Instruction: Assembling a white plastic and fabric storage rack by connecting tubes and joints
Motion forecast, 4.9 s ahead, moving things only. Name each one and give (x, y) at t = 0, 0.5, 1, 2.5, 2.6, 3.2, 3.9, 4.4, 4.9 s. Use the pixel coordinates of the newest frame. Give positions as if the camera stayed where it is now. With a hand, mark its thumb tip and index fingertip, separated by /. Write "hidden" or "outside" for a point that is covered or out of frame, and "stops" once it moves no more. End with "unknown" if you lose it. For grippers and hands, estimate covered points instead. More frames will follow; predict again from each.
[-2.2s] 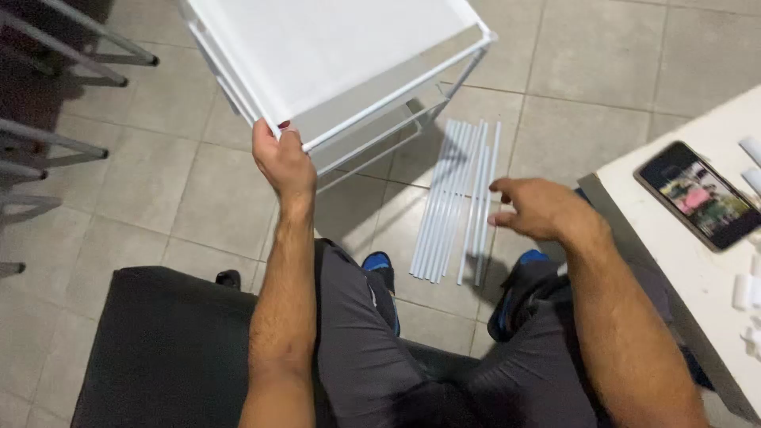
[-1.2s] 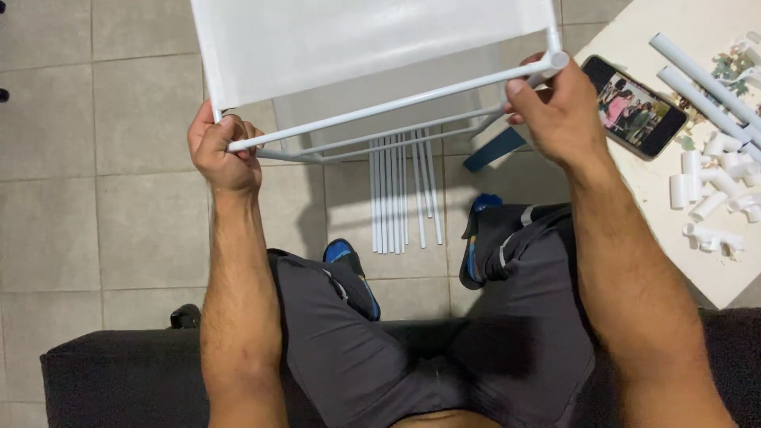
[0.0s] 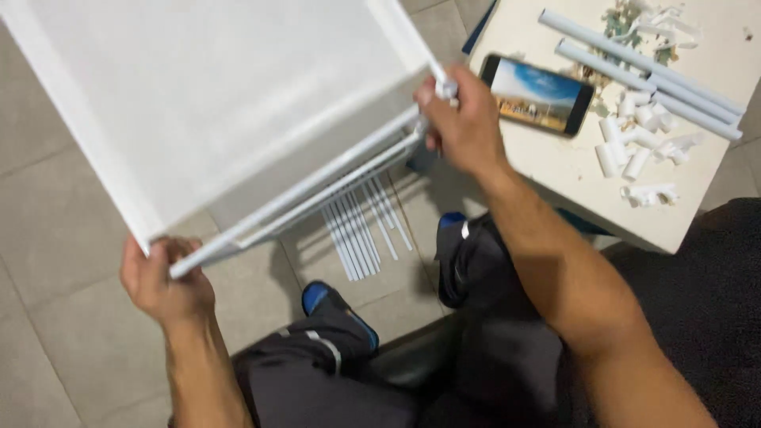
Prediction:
white tube and fabric rack: (244, 131) (226, 112) (219, 169) (42, 345) outside outside (116, 378) outside outside
white fabric shelf panel: (220, 95) (215, 77) (199, 127) (225, 254) (266, 313) (336, 372) (332, 263) outside (38, 427)
left hand: (166, 249)/(165, 249) (127, 233)/(129, 245) (104, 252)/(96, 248) outside outside outside outside outside outside
right hand: (422, 91)/(426, 94) (406, 133)/(412, 138) (395, 165)/(387, 176) outside/(350, 354) outside outside outside outside outside

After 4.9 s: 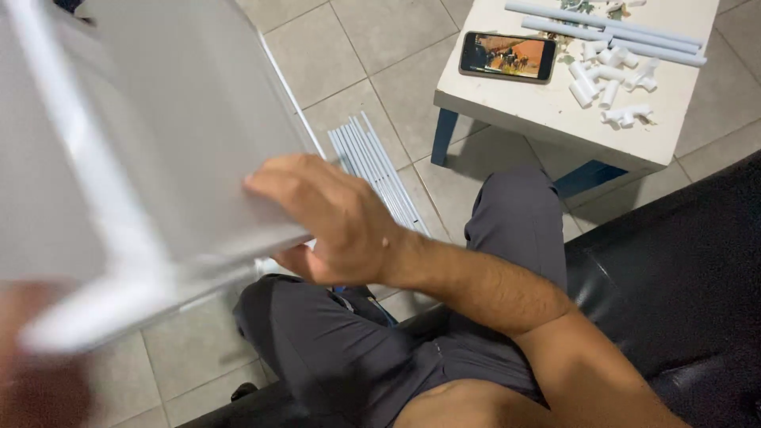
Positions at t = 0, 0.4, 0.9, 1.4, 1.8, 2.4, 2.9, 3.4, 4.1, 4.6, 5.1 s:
white tube and fabric rack: (137, 166) (173, 213) (202, 242) (246, 238) (280, 230) (301, 211) (282, 213) (273, 214) (274, 209) (279, 219) (237, 161)
white fabric shelf panel: (196, 137) (254, 152) (334, 179) (350, 168) (390, 176) (425, 172) (415, 178) (413, 182) (410, 177) (401, 183) (349, 129)
left hand: (171, 360)/(138, 303) (299, 340)/(273, 340) (371, 368)/(340, 362) (393, 359)/(363, 353) (422, 362)/(381, 359) (428, 350)/(392, 343) (404, 360)/(376, 355) (415, 372)/(385, 357) (406, 376)/(352, 381) (291, 125)/(265, 76) (142, 103)/(129, 103)
right hand: (256, 243)/(257, 187) (332, 305)/(310, 215) (350, 366)/(382, 334) (383, 360)/(407, 331) (404, 358)/(437, 334) (419, 346)/(448, 326) (406, 354)/(434, 333) (403, 348)/(427, 341) (397, 370)/(421, 354) (384, 387)/(410, 372) (369, 313)/(375, 296)

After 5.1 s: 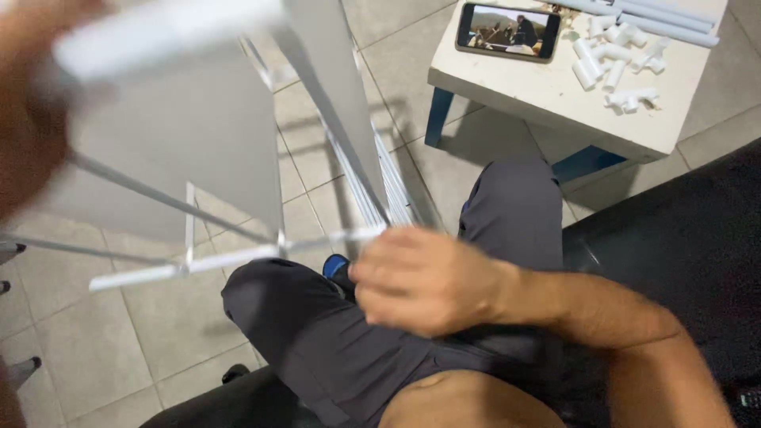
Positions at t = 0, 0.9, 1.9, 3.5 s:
white tube and fabric rack: (214, 143) (257, 181) (219, 216) (177, 222)
white fabric shelf panel: (339, 107) (412, 162) (385, 175) (389, 207)
left hand: (106, 74)/(92, 74) (381, 366)/(335, 355) (375, 384)/(340, 377) (243, 383)/(186, 341)
right hand: (359, 314)/(366, 294) (365, 374)/(377, 340) (349, 392)/(385, 361) (591, 380)/(549, 359)

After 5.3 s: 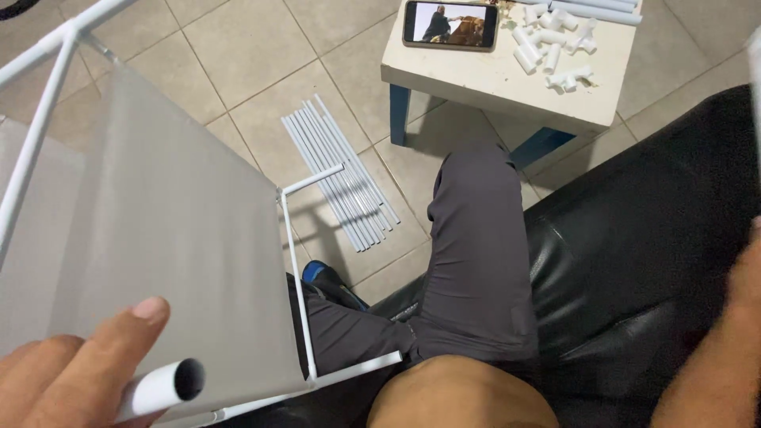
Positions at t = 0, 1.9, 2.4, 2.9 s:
white tube and fabric rack: (149, 244) outside outside outside
white plastic tube: (155, 390) (201, 293) (197, 279) (227, 265)
left hand: (148, 377)/(153, 303) (203, 323)/(185, 278) (208, 313)/(191, 269) (229, 302)/(227, 241)

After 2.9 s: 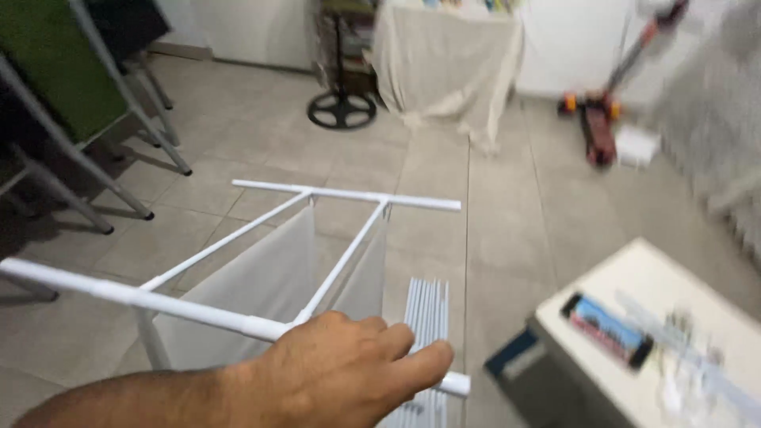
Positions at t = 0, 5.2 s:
right hand: outside/(509, 399) (703, 363)/(703, 354)

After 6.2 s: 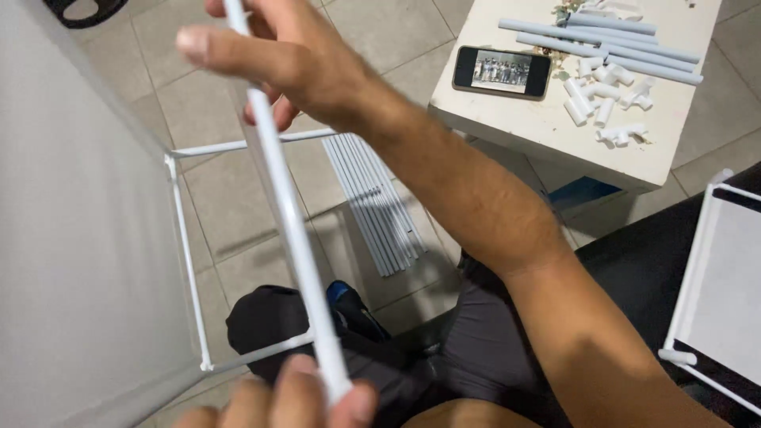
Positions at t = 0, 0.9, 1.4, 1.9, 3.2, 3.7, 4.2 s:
white tube and fabric rack: (155, 226) (287, 174) (250, 137) (281, 180) (267, 179) (290, 164) (285, 169)
white plastic tube: (327, 63) (430, 47) (362, 135) (366, 238) hidden hidden hidden
left hand: (359, 395)/(300, 374) (216, 104)/(182, 112) (266, 195)/(236, 193) (328, 258)/(319, 237) (309, 231)/(300, 211) (317, 220)/(310, 201) (321, 221)/(313, 198)
right hand: (198, 54)/(217, 40) (335, 246)/(356, 223) (441, 91)/(400, 81) (351, 253)/(370, 245) unknown

